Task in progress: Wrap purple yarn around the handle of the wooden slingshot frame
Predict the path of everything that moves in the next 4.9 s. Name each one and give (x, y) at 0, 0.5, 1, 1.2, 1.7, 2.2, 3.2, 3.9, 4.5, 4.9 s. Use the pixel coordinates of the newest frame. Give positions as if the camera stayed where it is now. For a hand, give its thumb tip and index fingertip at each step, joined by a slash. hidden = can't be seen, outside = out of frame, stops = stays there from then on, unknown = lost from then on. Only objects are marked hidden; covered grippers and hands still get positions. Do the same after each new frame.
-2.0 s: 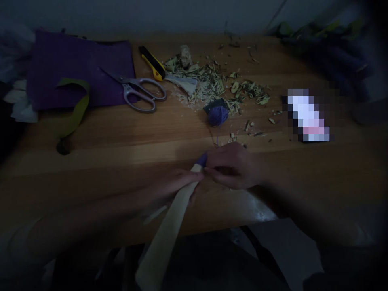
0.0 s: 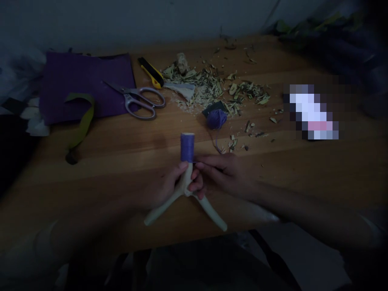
Y-shaped wooden slingshot frame: (186, 184) (185, 189) (185, 197) (185, 197) (184, 195) (182, 200) (184, 245) (175, 232) (187, 208) (190, 196)
left hand: (185, 160)/(191, 181) (194, 169)/(191, 186) (198, 178)/(193, 192) (196, 175)/(192, 190) (200, 185)/(190, 192) (192, 190)/(186, 196) (216, 233)/(202, 262) (210, 218)/(197, 241) (208, 194)/(207, 199) (198, 174)/(206, 191)
right hand: (197, 167)/(193, 179) (197, 168)/(192, 177) (199, 173)/(199, 181) (198, 171)/(198, 177) (194, 168)/(196, 168) (196, 175)/(193, 175) (201, 214)/(202, 210) (206, 208)/(207, 208) (207, 189)/(212, 188) (204, 179)/(211, 179)

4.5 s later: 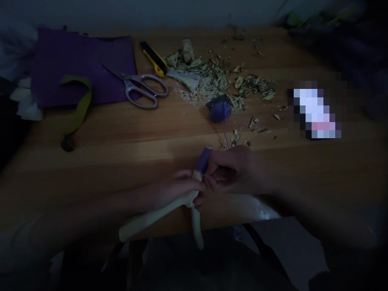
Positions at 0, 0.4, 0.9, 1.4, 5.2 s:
Y-shaped wooden slingshot frame: (188, 199) (192, 188) (190, 184) (189, 184) (122, 160)
left hand: (209, 187)/(208, 192) (200, 167)/(208, 183) (193, 160)/(201, 180) (200, 170)/(196, 179) (160, 99)/(176, 155)
right hand: (209, 181)/(214, 180) (207, 171)/(213, 172) (203, 171)/(210, 170) (199, 165)/(210, 166) (230, 119)/(205, 102)

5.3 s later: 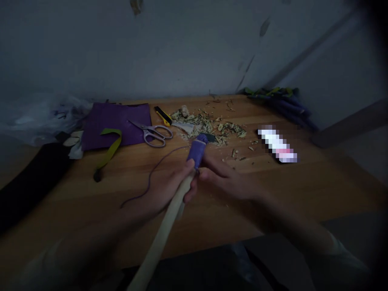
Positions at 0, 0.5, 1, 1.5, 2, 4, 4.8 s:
Y-shaped wooden slingshot frame: (164, 184) (187, 197) (187, 198) (181, 194) (184, 191) (192, 208) (187, 215)
right hand: (199, 176)/(192, 171) (200, 182)/(194, 158) (203, 182)/(196, 158) (195, 172)/(194, 177) (196, 170)/(198, 181) (201, 188)/(200, 188) (202, 185)/(205, 185)

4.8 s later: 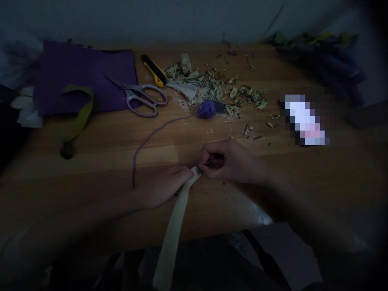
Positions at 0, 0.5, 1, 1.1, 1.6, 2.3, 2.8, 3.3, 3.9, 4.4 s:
Y-shaped wooden slingshot frame: (181, 204) (186, 196) (182, 190) (179, 190) (175, 186) (173, 182) (170, 188) (169, 216) (165, 213) hidden
left hand: (194, 172)/(191, 188) (192, 165)/(189, 181) (186, 162)/(190, 179) (186, 160)/(191, 178) (187, 153)/(190, 176) (187, 156)/(187, 183) (185, 163)/(176, 191) (209, 208)/(186, 224) (196, 189)/(187, 196) unknown
right hand: (202, 169)/(205, 170) (202, 166)/(203, 167) (199, 165)/(206, 168) (199, 164)/(207, 166) (197, 163)/(209, 166) (196, 163)/(208, 164) (192, 166)/(195, 167) (194, 185)/(195, 188) (199, 183)/(202, 185) (201, 174)/(207, 179)

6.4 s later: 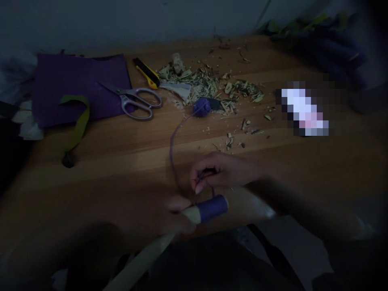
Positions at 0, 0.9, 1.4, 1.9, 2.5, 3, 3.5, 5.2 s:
Y-shaped wooden slingshot frame: (176, 229) (164, 178) (179, 187) (187, 176) (185, 180) (183, 179) (182, 184) (188, 193)
left hand: (197, 226)/(187, 232) (183, 158)/(185, 174) (198, 207)/(178, 191) (199, 176)/(201, 175) (180, 166)/(186, 178) (180, 159)/(192, 179) (182, 161)/(187, 182) (192, 182)/(194, 190)
right hand: (196, 193)/(197, 193) (194, 164)/(199, 166) (188, 168)/(191, 169) (191, 167)/(193, 168) (189, 166)/(193, 167) (189, 159)/(192, 160) (182, 168)/(193, 168) (192, 173)/(200, 182)

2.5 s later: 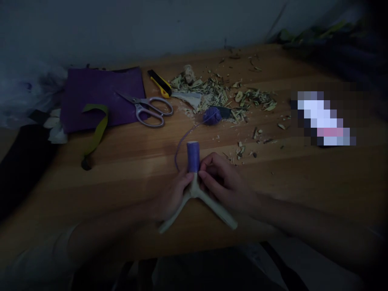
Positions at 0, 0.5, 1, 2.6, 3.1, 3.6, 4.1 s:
Y-shaped wooden slingshot frame: (195, 188) (192, 187) (191, 193) (199, 204) (192, 201) (186, 198) (180, 196)
left hand: (189, 174)/(196, 186) (190, 167)/(202, 189) (192, 169)/(197, 190) (204, 193)/(204, 200) unknown
right hand: (200, 175)/(203, 176) (199, 167)/(203, 169) (193, 176)/(203, 177) (203, 183)/(211, 192) (203, 183)/(213, 196) (206, 166)/(210, 172) (199, 166)/(204, 171)

